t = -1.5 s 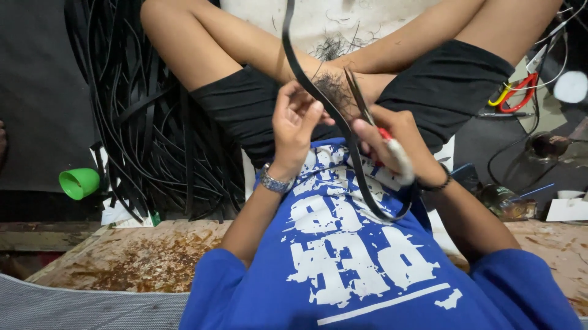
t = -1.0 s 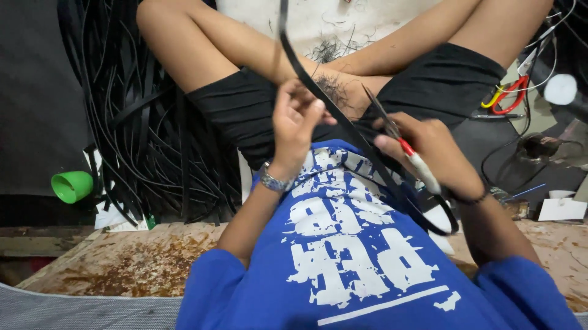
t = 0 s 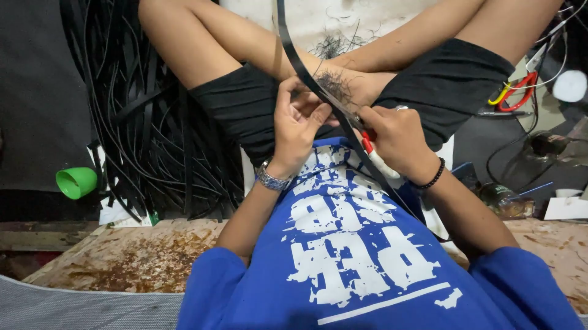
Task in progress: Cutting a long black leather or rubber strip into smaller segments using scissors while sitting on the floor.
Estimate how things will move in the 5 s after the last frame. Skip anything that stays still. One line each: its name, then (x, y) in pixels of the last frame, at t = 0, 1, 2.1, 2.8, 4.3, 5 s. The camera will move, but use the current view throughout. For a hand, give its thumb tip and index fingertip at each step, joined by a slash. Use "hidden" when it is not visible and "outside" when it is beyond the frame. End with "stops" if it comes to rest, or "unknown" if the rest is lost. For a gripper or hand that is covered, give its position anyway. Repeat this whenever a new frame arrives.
long black leather strip: (333, 108) (327, 101) (327, 103) (331, 108) (322, 96) (326, 100)
red scissors with white-wrapped handles: (362, 134) (369, 139) (361, 136) (384, 128) (362, 136) (371, 131)
left hand: (327, 106)/(307, 79) (317, 94)/(306, 70) (328, 107)/(310, 80) (304, 84)/(291, 54) (321, 99)/(300, 73) (335, 111)/(322, 82)
right hand: (359, 134)/(364, 125) (348, 137)/(359, 143) (358, 131)/(365, 126) (361, 130)/(364, 136) (351, 133)/(364, 127) (356, 126)/(365, 122)

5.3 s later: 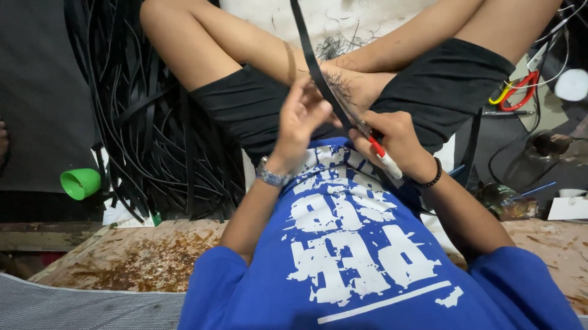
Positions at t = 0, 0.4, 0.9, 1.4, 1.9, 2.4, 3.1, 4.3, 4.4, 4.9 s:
long black leather strip: (329, 97) (319, 93) (318, 93) (322, 95) (335, 106) (332, 100) (331, 103) (337, 109) stops
red scissors with white-wrapped handles: (369, 138) (380, 139) (360, 135) (362, 134) (362, 131) (370, 132) (359, 131) (366, 130) (377, 122) (383, 116)
left hand: (328, 104)/(319, 72) (308, 87)/(294, 57) (319, 101)/(302, 70) (331, 107)/(316, 74) (340, 114)/(328, 79) (332, 109)/(320, 77) (315, 95)/(296, 66) (332, 104)/(322, 68) (334, 106)/(325, 71) (313, 89)/(303, 63)
right hand: (348, 132)/(353, 131) (367, 137)/(368, 128) (357, 132)/(365, 125) (367, 123)/(364, 120) (366, 122)/(366, 118) (349, 127)/(355, 131) (345, 130)/(363, 124) (355, 122)/(364, 121) (355, 117)/(362, 122) (359, 112)/(364, 121)

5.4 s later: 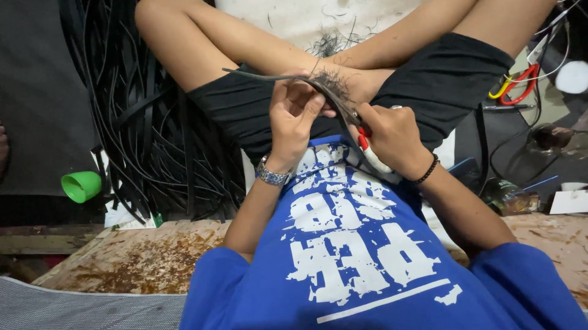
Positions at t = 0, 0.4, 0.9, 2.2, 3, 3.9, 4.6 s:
long black leather strip: (336, 108) (338, 108) (338, 110) (318, 119) (319, 127) (324, 132) (328, 137)
red scissors with white-wrapped handles: (360, 130) (362, 128) (362, 127) (352, 149) (343, 139) stops
left hand: (320, 95)/(306, 70) (328, 101)/(313, 71) (329, 103)/(316, 72) (286, 69)/(302, 80) (260, 81)/(276, 82) (263, 84)/(279, 84) (267, 87)/(285, 87)
right hand: (350, 127)/(364, 124) (352, 123)/(366, 119) (350, 126)/(363, 118) (335, 146)/(335, 143) (341, 140)/(344, 129) (343, 137)/(341, 129) (338, 133)/(343, 130)

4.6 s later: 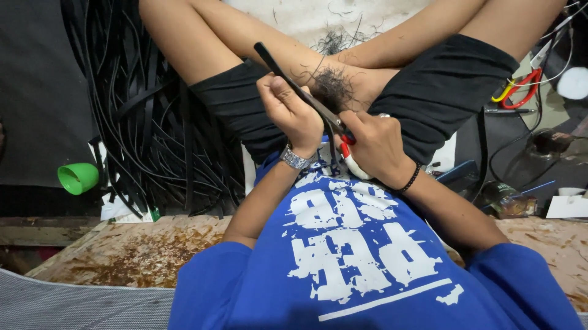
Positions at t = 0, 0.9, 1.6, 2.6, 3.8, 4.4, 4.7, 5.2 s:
long black leather strip: (330, 134) (332, 146) (333, 150) (330, 159) (326, 164) (324, 164) (323, 138) (305, 80)
red scissors with white-wrapped handles: (343, 135) (341, 128) (344, 126) (352, 127) (355, 127) (388, 101) (438, 85) (438, 87)
left hand: (270, 81)/(288, 82) (284, 82)/(299, 86) (297, 87)/(309, 96) (297, 77)/(303, 72) (312, 88)/(319, 88) (304, 83)/(309, 79) (269, 57)/(263, 37) (207, 2)/outside
right hand: (340, 131)/(344, 127) (346, 127)/(346, 120) (349, 124)/(347, 118) (340, 123)/(350, 117) (343, 122)/(357, 119) (381, 103)/(393, 88) (432, 96)/(445, 69) (395, 148)/(383, 136)

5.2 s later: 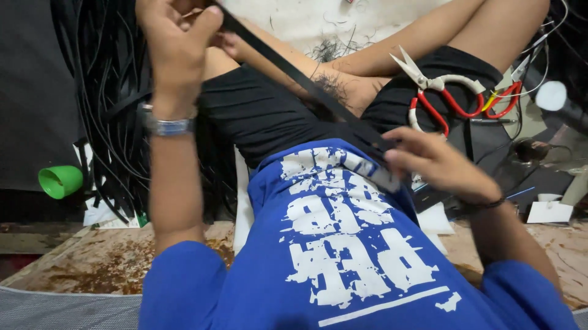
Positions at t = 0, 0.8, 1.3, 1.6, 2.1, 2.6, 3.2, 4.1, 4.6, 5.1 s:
long black leather strip: (308, 87) (279, 34) (300, 29) (306, 43) (303, 61) (307, 65) (311, 69) (317, 75) (328, 76) (296, 76)
red scissors with white-wrapped handles: (435, 93) (435, 93) (438, 93) (437, 92) (399, 123) (360, 143) (360, 144) (361, 143) (368, 137) (363, 148)
left hand: (217, 8)/outside (282, 77)/(284, 57) (306, 68)/(307, 54) (313, 88)/(311, 61) (320, 108)/(307, 75) (329, 116)/(314, 85) (330, 117)/(316, 85) (332, 124)/(320, 90) (334, 115)/(336, 96) (317, 104)/(289, 67)

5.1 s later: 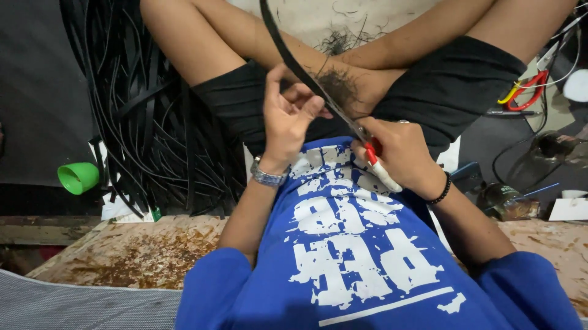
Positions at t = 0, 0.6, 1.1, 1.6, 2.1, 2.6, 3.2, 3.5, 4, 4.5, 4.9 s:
long black leather strip: (299, 72) (313, 74) (322, 79) (311, 80) (313, 83) (317, 85) (322, 88) (324, 86) (310, 87) (313, 88) (314, 89)
red scissors with white-wrapped handles: (367, 145) (366, 139) (387, 130) (381, 139) (366, 142) (364, 138) (370, 136) (375, 137) (372, 147) (363, 137) (364, 137)
left hand: (320, 100)/(290, 63) (339, 117)/(319, 80) (345, 121)/(328, 83) (319, 96)/(305, 63) (329, 106)/(309, 75) (336, 114)/(320, 81) (341, 118)/(323, 80) (342, 116)/(325, 79) (311, 93)/(296, 69) (325, 104)/(310, 82) (323, 105)/(309, 79)
right hand: (352, 148)/(357, 132) (360, 141)/(363, 129) (362, 128)/(369, 138) (359, 137)/(376, 132) (355, 142)/(365, 133) (359, 137)/(368, 132) (356, 131)/(363, 131) (349, 134)/(359, 136) (354, 145)/(372, 140) (355, 140)/(365, 130) (355, 136)/(367, 129)

